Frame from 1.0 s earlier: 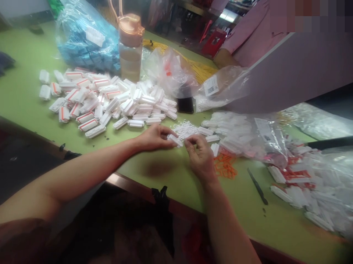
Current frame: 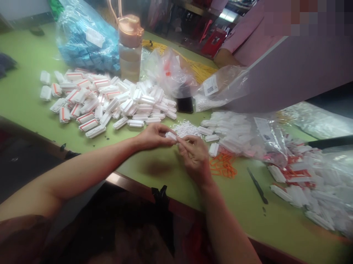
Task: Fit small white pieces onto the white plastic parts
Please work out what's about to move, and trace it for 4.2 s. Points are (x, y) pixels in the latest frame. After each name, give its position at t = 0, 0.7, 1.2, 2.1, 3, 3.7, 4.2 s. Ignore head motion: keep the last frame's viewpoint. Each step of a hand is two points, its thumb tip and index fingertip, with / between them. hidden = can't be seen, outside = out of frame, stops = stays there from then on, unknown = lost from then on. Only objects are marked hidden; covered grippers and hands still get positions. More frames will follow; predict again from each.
white oblong plastic part: (172, 136) (170, 129) (172, 133) (176, 143) (169, 128) (171, 134) (175, 142)
left hand: (177, 143)/(178, 137) (176, 134)/(174, 127) (175, 139)/(175, 132) (179, 149)/(179, 140) (175, 134)/(166, 125) (175, 140)/(170, 131) (179, 148)/(174, 139)
right hand: (182, 144)/(177, 137) (184, 144)/(184, 147) (189, 143)/(187, 145) (184, 139)/(184, 143) (184, 139)/(182, 140) (186, 138)/(187, 140) (181, 140)/(180, 144)

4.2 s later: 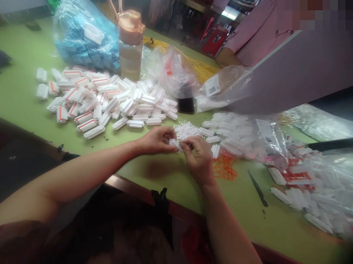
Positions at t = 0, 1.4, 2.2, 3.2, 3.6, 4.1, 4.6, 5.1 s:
white oblong plastic part: (175, 144) (170, 129) (170, 132) (171, 135) (175, 145) (172, 142) (174, 143) (174, 144)
left hand: (180, 151)/(174, 141) (176, 137)/(167, 126) (175, 139)/(169, 130) (175, 142)/(169, 133) (180, 153)/(174, 143) (178, 149)/(173, 142) stops
right hand: (181, 142)/(181, 146) (190, 139)/(185, 136) (184, 146)/(182, 146) (184, 149)/(183, 151) (182, 142)/(182, 146) (178, 143)/(175, 143) (191, 139)/(189, 141) (186, 143)/(185, 146)

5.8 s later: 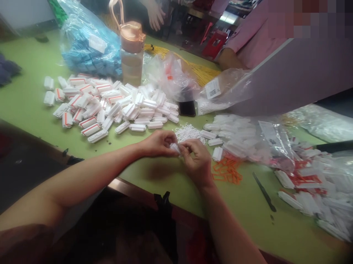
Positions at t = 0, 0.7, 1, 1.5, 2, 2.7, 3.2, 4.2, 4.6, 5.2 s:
white oblong plastic part: (175, 148) (175, 144) (175, 144) (177, 142) (177, 143) (176, 141) (175, 138) (173, 137) (173, 137) (176, 144)
left hand: (180, 155)/(175, 146) (177, 150)/(173, 141) (177, 150)/(172, 141) (178, 147)/(173, 138) (180, 149)/(175, 140) (181, 148)/(174, 138) (180, 143)/(172, 135) (177, 143)/(170, 135) (177, 143)/(170, 135) (179, 149)/(174, 141)
right hand: (179, 145)/(179, 148) (197, 141)/(191, 140) (190, 148)/(189, 151) (193, 141)/(191, 145) (188, 141)/(187, 146) (187, 143)/(183, 144) (186, 146)/(181, 139) (195, 147)/(192, 150) (192, 149)/(191, 152) (186, 147)/(184, 148)

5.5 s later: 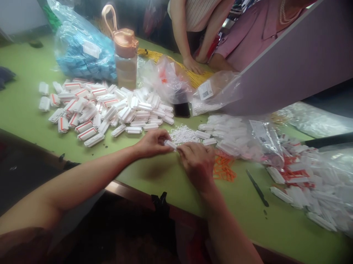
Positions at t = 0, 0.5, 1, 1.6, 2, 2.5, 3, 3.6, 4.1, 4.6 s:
left hand: (175, 151)/(170, 143) (173, 144)/(166, 137) (174, 146)/(168, 138) (174, 150)/(170, 142) (173, 148)/(169, 140) (173, 144)/(167, 136) (174, 146)/(168, 138) (174, 150)/(169, 141) (174, 150)/(169, 142) (173, 148)/(167, 139)
right hand: (180, 148)/(178, 148) (193, 143)/(189, 142) (186, 146)/(185, 149) (179, 145)/(179, 147) (178, 147)/(175, 145) (186, 144)/(185, 144) (184, 147)/(182, 149) (181, 145)/(181, 148) (177, 148)/(174, 145) (192, 142)/(190, 142)

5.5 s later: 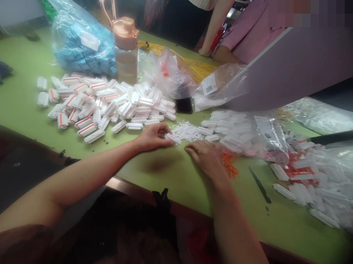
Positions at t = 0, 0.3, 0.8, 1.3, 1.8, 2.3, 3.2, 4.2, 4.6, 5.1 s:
right hand: (186, 147)/(186, 150) (188, 145)/(188, 149) (182, 143)/(180, 144) (179, 143)/(177, 140) (182, 144)/(179, 138) (177, 146)/(173, 139) (196, 145)/(193, 147) (176, 140)/(175, 143) (175, 143)/(173, 141) (189, 140)/(182, 135)

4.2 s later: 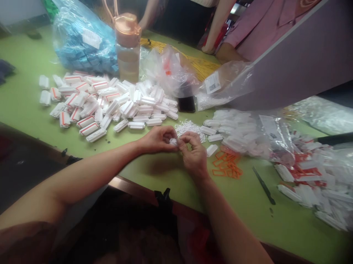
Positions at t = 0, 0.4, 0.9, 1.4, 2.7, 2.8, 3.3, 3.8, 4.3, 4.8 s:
left hand: (180, 150)/(175, 141) (178, 147)/(173, 139) (179, 148)/(172, 137) (176, 147)/(172, 139) (177, 142)/(170, 133) (177, 142)/(170, 133) (179, 147)/(173, 139) (179, 147)/(173, 139) (177, 144)/(171, 135) (179, 144)/(171, 134)
right hand: (178, 139)/(177, 142) (178, 143)/(175, 140) (192, 140)/(185, 135) (177, 144)/(173, 138) (186, 142)/(186, 146) (186, 142)/(186, 146) (180, 140)/(179, 143) (178, 139)/(177, 141) (182, 141)/(177, 135) (194, 140)/(193, 142)

